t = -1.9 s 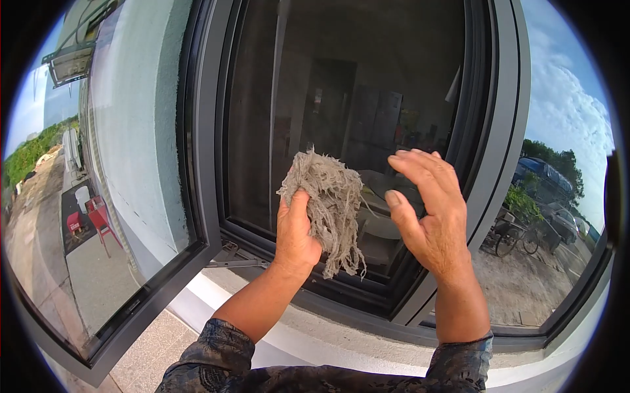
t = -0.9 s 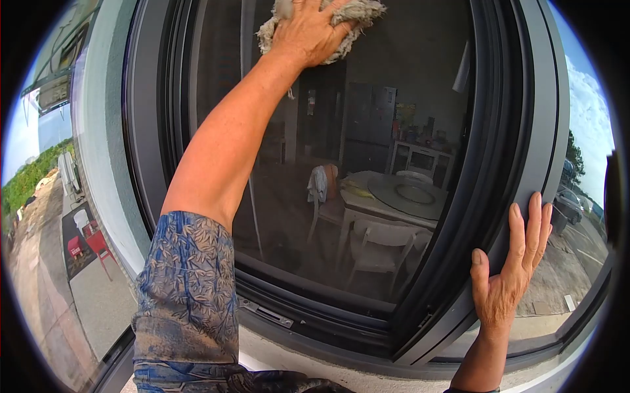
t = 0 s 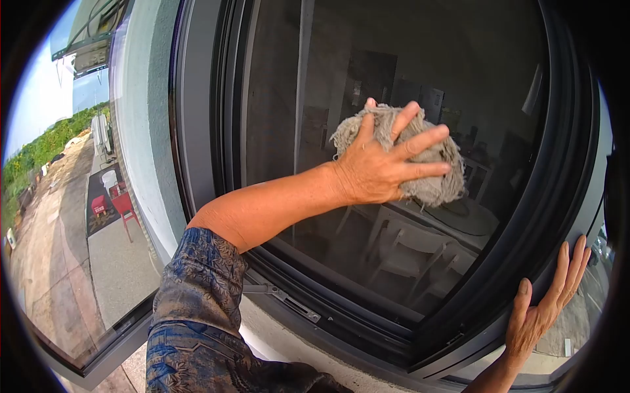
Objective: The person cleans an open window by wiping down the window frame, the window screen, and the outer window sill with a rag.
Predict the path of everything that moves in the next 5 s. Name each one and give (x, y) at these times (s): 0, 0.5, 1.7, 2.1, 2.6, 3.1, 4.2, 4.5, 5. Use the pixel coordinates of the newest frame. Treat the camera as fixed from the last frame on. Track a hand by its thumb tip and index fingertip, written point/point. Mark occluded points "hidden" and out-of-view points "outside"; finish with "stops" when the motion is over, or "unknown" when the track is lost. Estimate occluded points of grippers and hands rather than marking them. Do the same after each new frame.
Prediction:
frayed gray rag: (402, 154) (285, 44) (264, 85) (397, 235) (497, 95) (512, 31) outside outside (493, 80)
left hand: (400, 189)/(441, 166) (294, 38)/(281, 17) (280, 70)/(243, 59) (390, 263)/(418, 246) (505, 109)/(517, 85) (530, 24)/(530, 4) outside outside (491, 93)/(502, 69)

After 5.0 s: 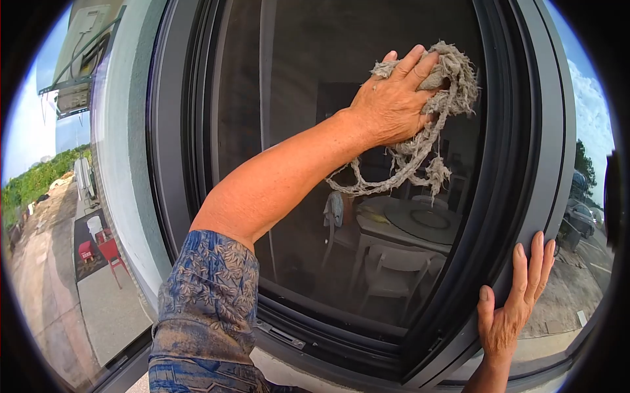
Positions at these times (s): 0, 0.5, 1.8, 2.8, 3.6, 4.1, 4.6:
frayed gray rag: (428, 98) (229, 46) (266, 23) (426, 114) (223, 90) (426, 177) (307, 37)
left hand: (428, 111)/(436, 85) (239, 32)/(229, 27) (273, 23)/(263, 19) (420, 128)/(437, 113) (233, 70)/(221, 67) (412, 196)/(426, 169) (311, 4)/outside

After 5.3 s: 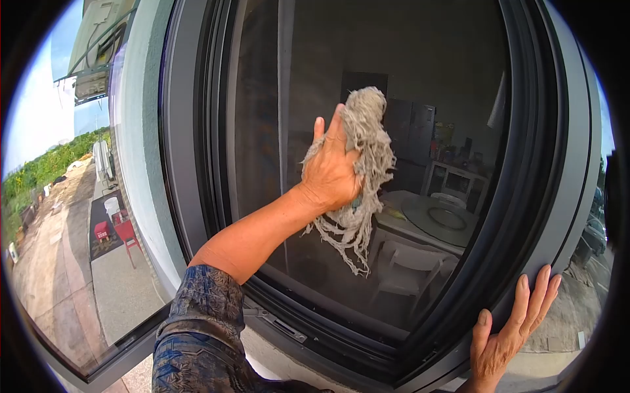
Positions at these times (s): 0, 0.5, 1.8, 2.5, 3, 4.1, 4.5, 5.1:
frayed gray rag: (359, 157) (238, 76) (285, 89) (431, 45) (464, 161) (468, 103) (462, 104) (245, 63)
left hand: (362, 171)/(356, 145) (252, 69)/(237, 55) (301, 83)/(299, 74) (459, 19)/outside (463, 190)/(466, 161) (481, 121)/(487, 88) (465, 118)/(467, 89) (251, 43)/(237, 39)

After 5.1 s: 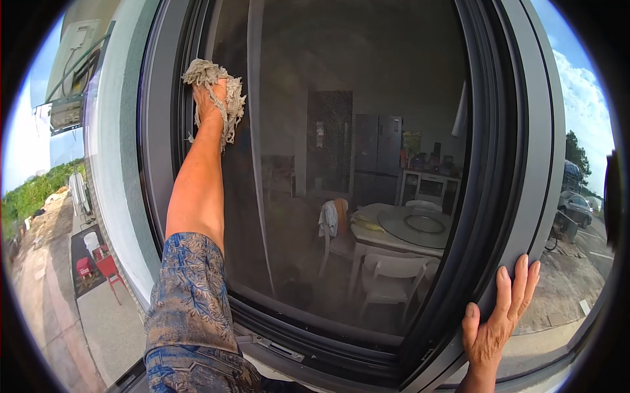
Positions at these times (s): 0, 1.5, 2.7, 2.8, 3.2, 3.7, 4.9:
frayed gray rag: (217, 93) (306, 73) (286, 128) (322, 187) (324, 131) (288, 85) (275, 121)
left hand: (221, 73)/(207, 69) (312, 62)/(305, 57) (299, 130)/(293, 116) (321, 197)/(318, 185) (327, 123)/(323, 91) (299, 73)/(287, 57) (286, 117)/(281, 109)

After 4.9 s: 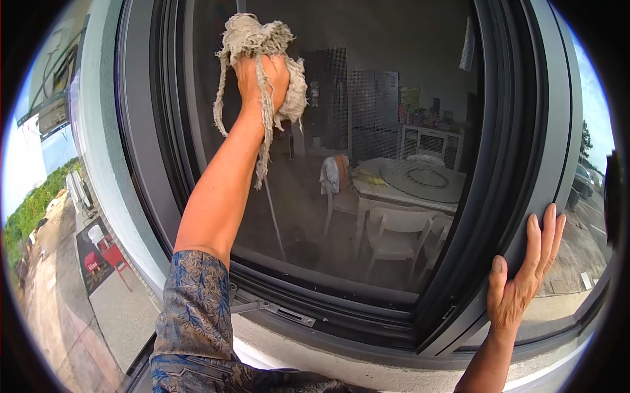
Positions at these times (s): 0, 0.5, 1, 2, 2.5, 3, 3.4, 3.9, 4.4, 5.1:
frayed gray rag: (264, 64) (424, 107) (391, 26) (343, 24) (324, 26) (343, 124) outside (409, 50) (311, 238) (336, 380)
left hand: (276, 57)/(269, 52) (415, 107)/(421, 92) outside (341, 0)/outside (327, 13)/outside (346, 116)/(351, 81) outside (409, 37)/(417, 18) (316, 230)/(329, 201) (334, 380)/(364, 366)
right hand: (502, 251)/(533, 214) (500, 254)/(530, 219) (499, 254)/(527, 219) (501, 256)/(529, 220) (500, 256)/(530, 220) (500, 259)/(529, 223) (497, 261)/(528, 225) (499, 258)/(529, 222) (488, 280)/(523, 244) outside/(363, 377)

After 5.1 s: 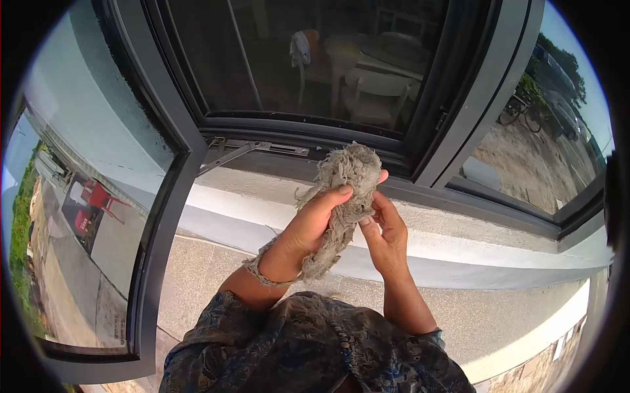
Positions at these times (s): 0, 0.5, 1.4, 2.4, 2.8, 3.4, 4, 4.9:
frayed gray rag: (345, 192) (363, 242) (333, 227) (349, 108) (230, 113) (384, 113) (215, 116) (216, 77)
left hand: (345, 180)/(371, 166) (356, 233)/(372, 225) (317, 226)/(320, 200) (343, 110)/(353, 99) (231, 99)/(216, 107) (390, 118)/(388, 102) (210, 99)/(195, 107) (220, 70)/(200, 70)
right hand: (361, 218)/(369, 193) (391, 231)/(393, 230) (341, 241)/(346, 225) (445, 137)/(460, 121) (442, 131)/(451, 117) (440, 132)/(445, 119) stops

